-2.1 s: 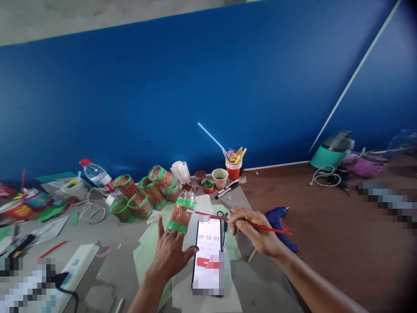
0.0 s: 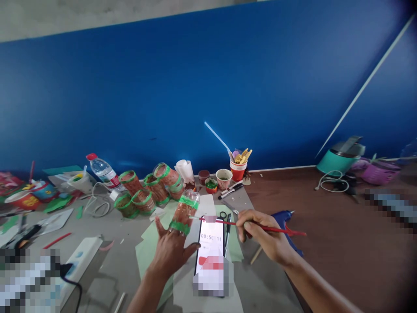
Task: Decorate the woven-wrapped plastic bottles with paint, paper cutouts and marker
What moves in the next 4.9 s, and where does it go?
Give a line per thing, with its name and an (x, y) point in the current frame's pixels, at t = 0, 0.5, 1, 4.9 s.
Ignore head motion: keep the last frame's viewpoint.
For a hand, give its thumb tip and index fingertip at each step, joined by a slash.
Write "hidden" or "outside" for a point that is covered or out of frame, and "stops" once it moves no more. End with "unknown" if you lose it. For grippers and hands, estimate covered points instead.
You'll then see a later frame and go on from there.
woven-wrapped plastic bottle with green trim: (184, 213) (186, 214) (185, 214) (116, 221)
red paintbrush: (251, 226) (243, 231) (249, 229) (275, 209)
left hand: (195, 239)/(191, 226) (196, 239)/(191, 231) (196, 239)/(191, 230) (100, 197)/(105, 200)
right hand: (243, 221)/(238, 229) (237, 227)/(232, 236) (241, 225)/(236, 233) (270, 204)/(264, 205)

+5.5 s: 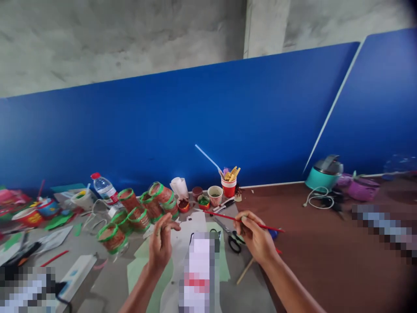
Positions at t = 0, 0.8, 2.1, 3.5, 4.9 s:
red paintbrush: (248, 223) (240, 210) (228, 210) (226, 218) (226, 218)
right hand: (241, 218)/(238, 220) (234, 208)/(231, 209) (221, 213)/(223, 199) unknown

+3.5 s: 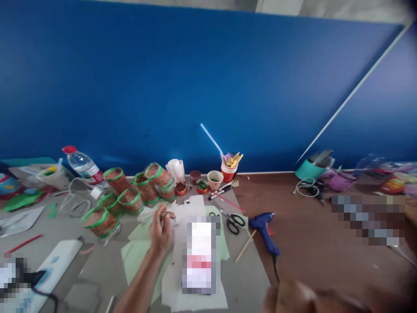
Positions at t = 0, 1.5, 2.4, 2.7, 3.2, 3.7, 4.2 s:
smartphone showing a timer: (199, 254) (199, 254) (201, 255) (200, 256) (223, 261) (233, 262) (234, 262)
left hand: (167, 215)/(165, 206) (168, 216)/(166, 205) (171, 215)/(169, 205) (171, 215)/(170, 205) (170, 214)/(169, 204) (173, 214)/(174, 209) (172, 214)/(170, 207)

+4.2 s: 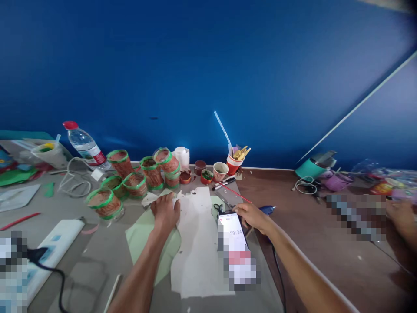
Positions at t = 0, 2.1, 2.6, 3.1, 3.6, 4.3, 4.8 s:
small white paper cutout: (155, 197) hidden (194, 197) (198, 192) (204, 204) (207, 222) (201, 225)
left hand: (176, 200)/(174, 194) (180, 208)/(177, 195) (170, 190)/(181, 194) (169, 191)/(185, 191) (181, 193)/(192, 198) (163, 189)/(186, 189) (160, 190)/(185, 186)

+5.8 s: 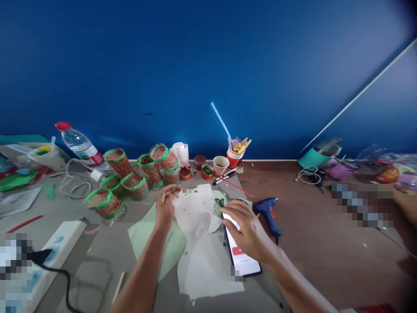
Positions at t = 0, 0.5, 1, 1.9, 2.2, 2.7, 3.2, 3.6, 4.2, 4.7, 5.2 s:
black and white marker: (225, 177) (225, 177) (225, 177) (225, 177) (225, 177) (225, 177) (225, 177) (269, 166) (200, 209) (187, 202) (190, 204)
left hand: (175, 192)/(175, 187) (186, 197)/(186, 190) (178, 195)/(178, 189) (179, 193)/(181, 189) (179, 194)/(180, 190) (179, 194)/(181, 190) (178, 194)/(180, 190) (179, 194)/(181, 189) (191, 209)/(200, 203) (180, 192)/(184, 190) (185, 194)/(189, 192)
right hand: (226, 218)/(218, 212) (212, 225)/(205, 216) (211, 222)/(202, 219) (236, 208)/(230, 208) (250, 206)/(244, 205) (246, 185)/(240, 181) (235, 179)/(230, 179) (275, 173)/(272, 169) (201, 218)/(199, 224) (237, 236)/(250, 213) (223, 219)/(233, 198)

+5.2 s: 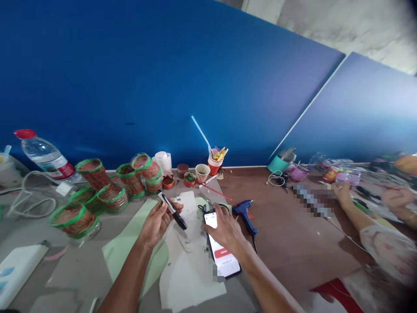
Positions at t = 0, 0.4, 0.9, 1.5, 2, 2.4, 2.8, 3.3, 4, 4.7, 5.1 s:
red paintbrush: (216, 191) (216, 191) (225, 197) hidden hidden hidden hidden (203, 189) (205, 185) (203, 176) (220, 173)
black and white marker: (172, 210) (168, 211) (167, 211) (165, 209) (165, 210) (165, 210) (163, 211) (166, 211) stops
right hand: (205, 225)/(214, 204) (204, 215)/(208, 204) (198, 187)/(197, 187) (190, 181)/(189, 182) (190, 182)/(189, 183) (189, 183)/(187, 184) (191, 186)/(189, 187) (205, 193)/(208, 193) (212, 190)/(211, 190) (209, 182)/(208, 182) (197, 175)/(198, 176)

